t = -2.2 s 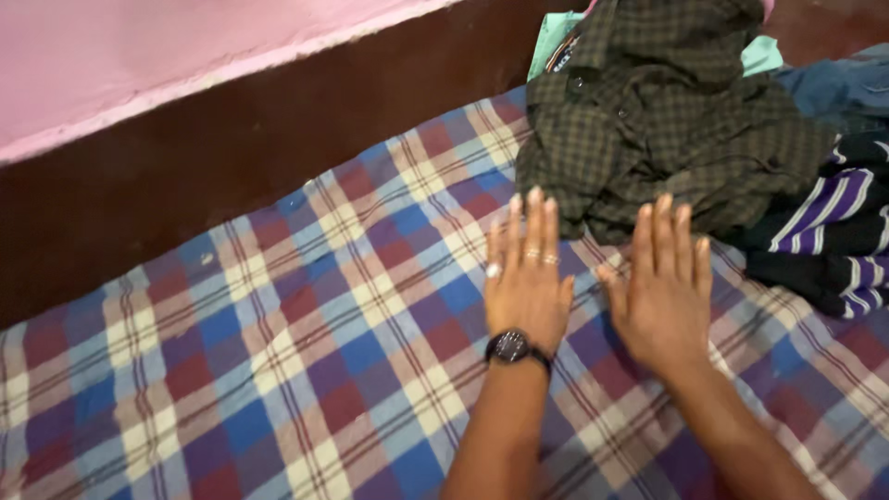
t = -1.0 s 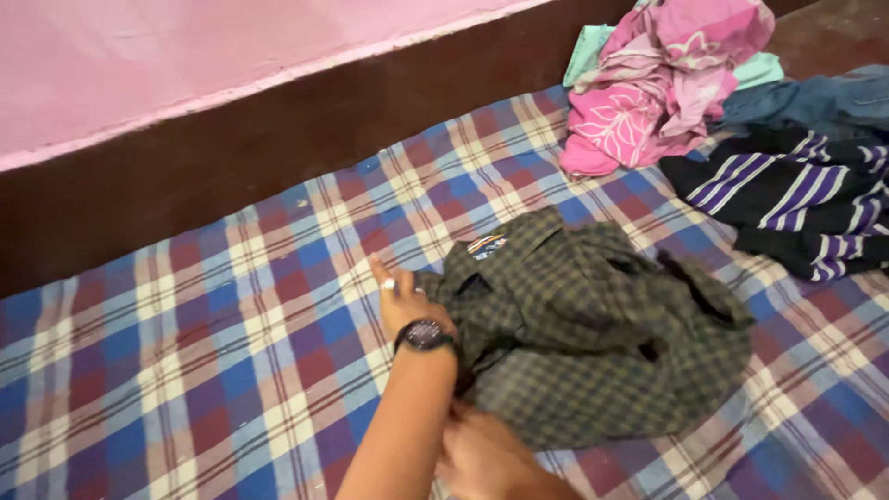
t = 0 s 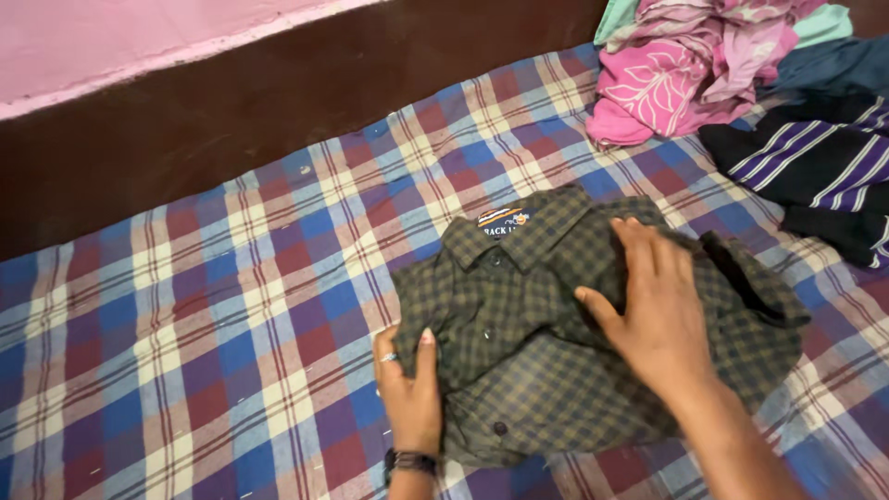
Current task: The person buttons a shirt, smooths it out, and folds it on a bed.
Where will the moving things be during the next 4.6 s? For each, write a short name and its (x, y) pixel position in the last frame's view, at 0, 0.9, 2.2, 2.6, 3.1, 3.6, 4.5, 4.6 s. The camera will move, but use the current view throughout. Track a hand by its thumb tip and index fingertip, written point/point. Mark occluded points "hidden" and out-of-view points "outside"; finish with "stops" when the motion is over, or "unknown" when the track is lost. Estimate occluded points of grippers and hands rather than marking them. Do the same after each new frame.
olive green checked shirt: (576, 326) (509, 295) (490, 310) (475, 315) (463, 312) (462, 335) (449, 342) (445, 340)
left hand: (425, 336)/(405, 325) (428, 399)/(396, 388) (434, 392)/(403, 401) (419, 353)/(379, 334) (352, 415)/(260, 434) (420, 455)/(390, 428) (434, 434)/(414, 378) (443, 431)/(415, 374)
right hand: (584, 284)/(618, 220) (549, 336)/(564, 289) (543, 345)/(553, 325) (542, 352)/(559, 271) (546, 299)/(617, 216) (541, 310)/(578, 230) (495, 429)/(505, 344) (491, 431)/(508, 337)

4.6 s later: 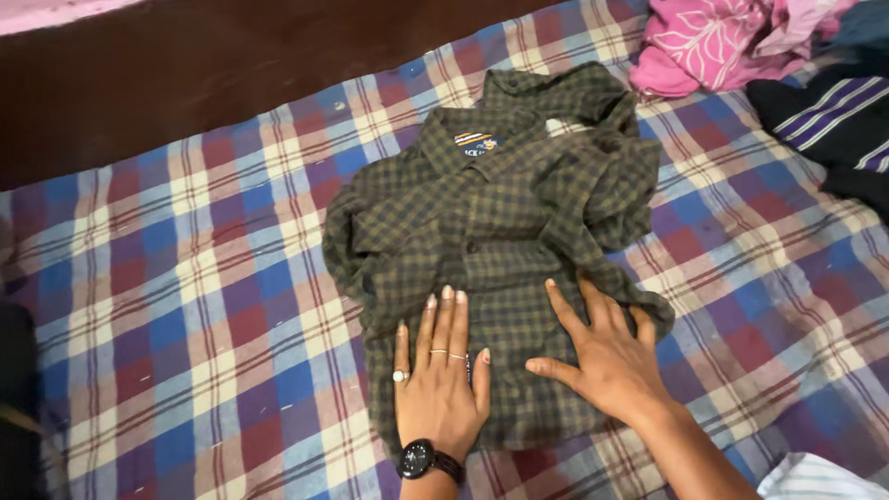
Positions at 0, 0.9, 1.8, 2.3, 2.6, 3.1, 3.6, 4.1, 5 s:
olive green checked shirt: (497, 264) (515, 255) (509, 255) (517, 264) (516, 266) (513, 265) (529, 271) (512, 273) (524, 273)
left hand: (485, 354)/(463, 299) (538, 357)/(518, 320) (541, 345)/(527, 326) (525, 356)/(533, 340) (551, 358)/(529, 342) (540, 359)/(531, 352) (564, 402)/(553, 389) (521, 364)/(530, 339) (541, 344)/(531, 333)
right hand: (528, 361)/(550, 277) (558, 319)/(547, 308) (546, 327)/(554, 325) (551, 331)/(548, 337) (550, 333)/(549, 339) (552, 330)/(552, 327) (618, 326)/(607, 301) (556, 353)/(569, 336) (549, 333)/(564, 334)

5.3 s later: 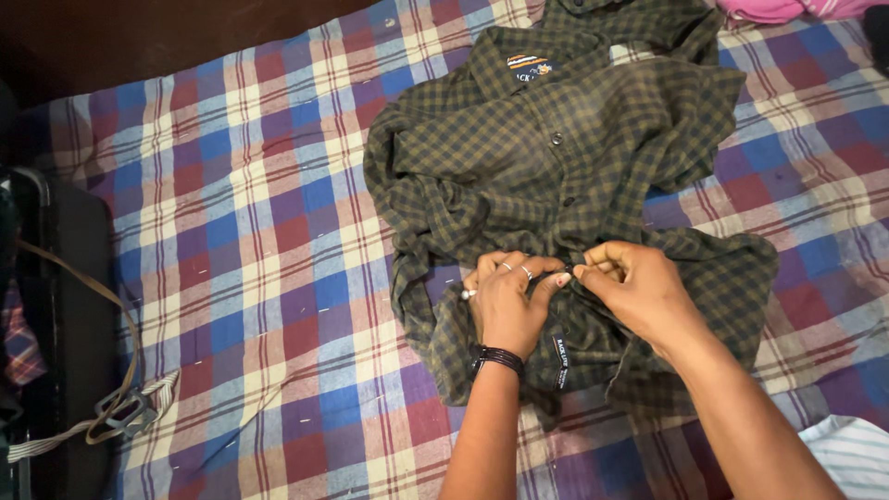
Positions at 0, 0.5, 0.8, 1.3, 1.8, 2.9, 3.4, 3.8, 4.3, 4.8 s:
olive green checked shirt: (556, 208) (548, 212) (553, 215) (554, 213) (558, 215) (558, 225) stops
left hand: (568, 279)/(558, 268) (547, 287)/(533, 305) (562, 291)/(559, 245) (583, 263)/(574, 244) (566, 278)/(591, 252) (570, 255)/(563, 258) (574, 306)/(550, 268) (547, 275)/(535, 257) (569, 280)/(555, 272) (559, 278)/(553, 272)
right hand: (578, 270)/(584, 264) (676, 267)/(693, 265) (640, 254)/(615, 203) (617, 268)/(612, 249) (591, 266)/(612, 249) (644, 245)/(644, 221) (604, 243)/(600, 223) (567, 288)/(580, 269) (583, 268)/(591, 267) (576, 269)/(582, 267)

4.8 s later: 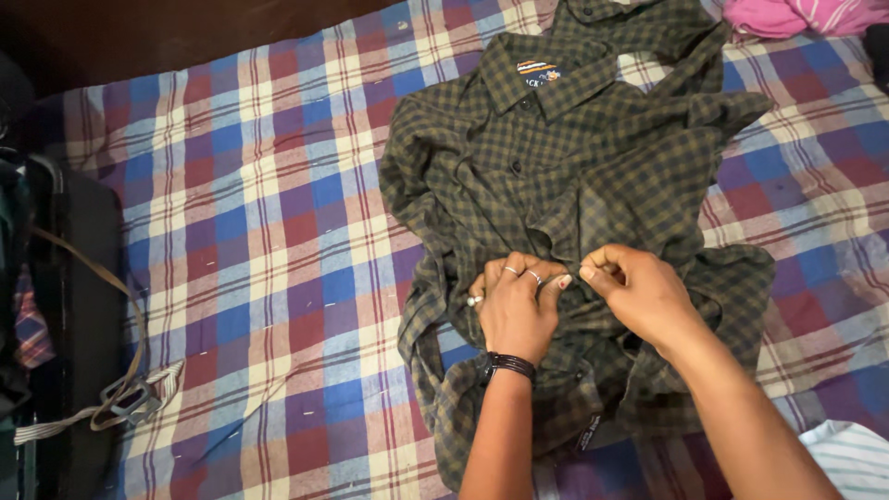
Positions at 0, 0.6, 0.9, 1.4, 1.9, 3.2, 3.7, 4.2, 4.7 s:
olive green checked shirt: (567, 233) (565, 235) (563, 232) (562, 231) (560, 230) (555, 233) (555, 236) (559, 231) (566, 253)
left hand: (566, 280)/(560, 273) (570, 277)/(559, 276) (573, 283)/(559, 279) (573, 286)/(557, 279) (572, 289)/(561, 276) (553, 273)/(545, 266) (561, 282)/(550, 267) (527, 293)/(503, 304) (510, 298)/(513, 280)
right hand: (582, 271)/(589, 270) (578, 277)/(595, 266) (580, 285)/(590, 275) (577, 276)/(588, 272) (580, 265)/(580, 274) (575, 271)/(579, 266) (574, 266)/(573, 259) (688, 250)/(694, 216) (611, 287)/(594, 260)

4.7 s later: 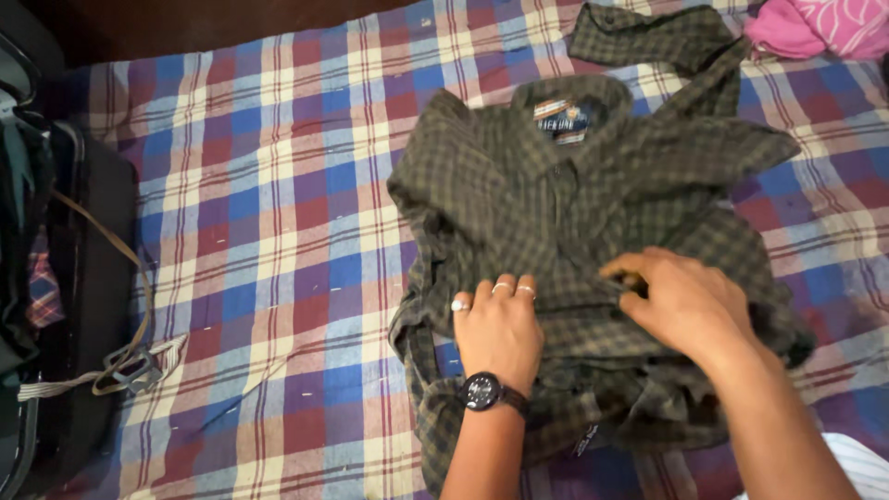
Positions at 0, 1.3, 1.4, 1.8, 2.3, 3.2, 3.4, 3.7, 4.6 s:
olive green checked shirt: (583, 264) (583, 297) (581, 297) (589, 304) (587, 305) stops
left hand: (523, 303)/(527, 286) (561, 277)/(554, 273) (558, 280)/(551, 273) (555, 280)/(540, 297) (549, 283)/(550, 237) (556, 279)/(558, 259) (568, 263)/(557, 242) (581, 260)/(565, 250) (577, 278)/(564, 270)
right hand: (627, 302)/(611, 273) (572, 266)/(570, 272) (579, 267)/(580, 269) (634, 286)/(635, 267) (567, 274)/(584, 264) (578, 270)/(583, 259) (583, 261)/(588, 249) (588, 262)/(597, 258) (591, 274)/(602, 272)

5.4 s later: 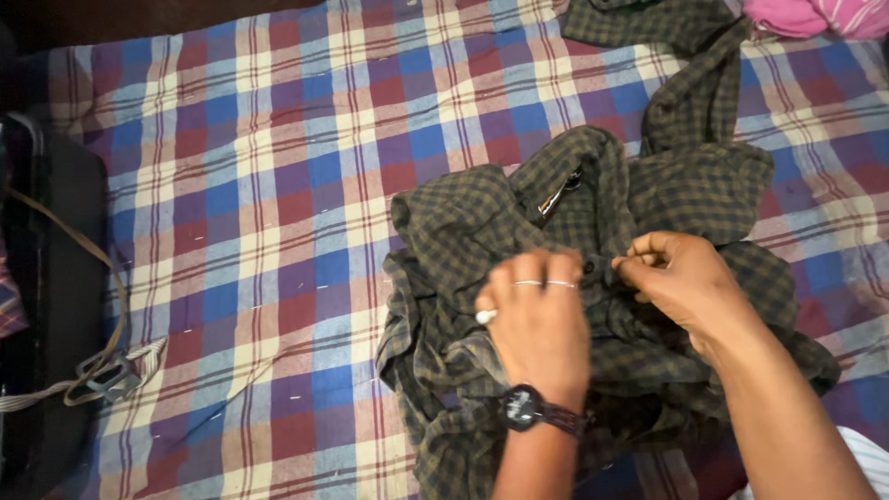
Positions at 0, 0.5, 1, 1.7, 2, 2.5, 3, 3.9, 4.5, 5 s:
olive green checked shirt: (594, 299) (598, 295) (591, 298) (585, 303) (588, 309) (586, 310) (584, 312) (582, 272) (577, 287) (575, 292)
left hand: (573, 272)/(568, 257) (579, 271)/(569, 274) (580, 267)/(575, 270) (567, 263)/(563, 259) (578, 264)/(572, 266) (565, 265)/(565, 273) (559, 267)/(561, 275) (542, 200)/(541, 168) (552, 281)/(533, 276) (551, 277)/(537, 269)
right hand: (616, 262)/(619, 266) (613, 271)/(639, 277) (598, 265)/(609, 257) (588, 269)/(589, 267) (581, 277)/(595, 269) (581, 279)/(586, 265) (572, 280)/(586, 266) (603, 247)/(612, 226) (612, 291)/(626, 264) (596, 281)/(612, 253)

